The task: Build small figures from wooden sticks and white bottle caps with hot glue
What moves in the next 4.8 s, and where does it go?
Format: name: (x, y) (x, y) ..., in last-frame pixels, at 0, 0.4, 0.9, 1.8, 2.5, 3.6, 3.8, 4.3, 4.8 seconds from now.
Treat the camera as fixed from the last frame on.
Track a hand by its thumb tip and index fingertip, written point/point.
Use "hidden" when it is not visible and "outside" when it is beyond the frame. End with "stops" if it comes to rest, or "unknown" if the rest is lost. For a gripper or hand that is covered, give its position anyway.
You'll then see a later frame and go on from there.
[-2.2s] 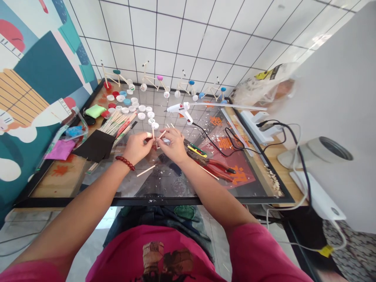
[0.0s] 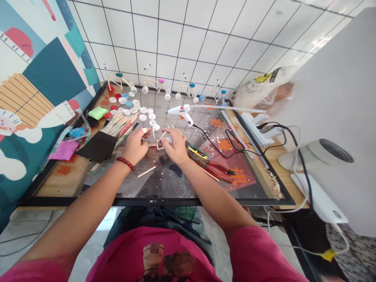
wooden stick figure with white bottle cap: (158, 143) (158, 143) (158, 143) (159, 138) (159, 127) (164, 131) (163, 136) (161, 142) (153, 130)
left hand: (144, 143)/(152, 132) (143, 142)/(152, 134) (144, 139)/(146, 135) (150, 143)/(150, 144) (145, 134)/(149, 132) (140, 118)/(158, 130) (149, 128)/(158, 137) (158, 146)/(158, 143) (153, 133)/(149, 128)
right hand: (163, 139)/(160, 133) (166, 133)/(162, 132) (168, 132)/(166, 129) (172, 139)/(168, 128) (170, 133)/(173, 123) (173, 129)/(174, 122) (172, 132)/(171, 123) (169, 138)/(167, 125) (178, 124)/(170, 126)

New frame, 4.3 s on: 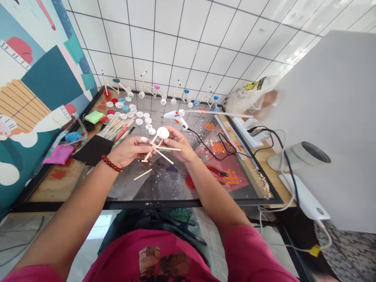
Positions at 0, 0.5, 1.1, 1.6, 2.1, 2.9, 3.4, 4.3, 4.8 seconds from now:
wooden stick figure with white bottle cap: (157, 146) (149, 134) (150, 132) (153, 134) (155, 137) (152, 134) stops
left hand: (154, 149)/(154, 146) (149, 137)/(145, 132) (147, 136)/(145, 130) (148, 139)/(146, 133) (148, 141)/(148, 135) (147, 138)/(145, 133) stops
right hand: (164, 141)/(162, 129) (173, 129)/(165, 130) (163, 139)/(159, 136) (168, 144)/(162, 142) (172, 144)/(166, 144) (166, 145)/(162, 143) (166, 146)/(161, 146) (167, 137)/(162, 135) (168, 134)/(164, 132)

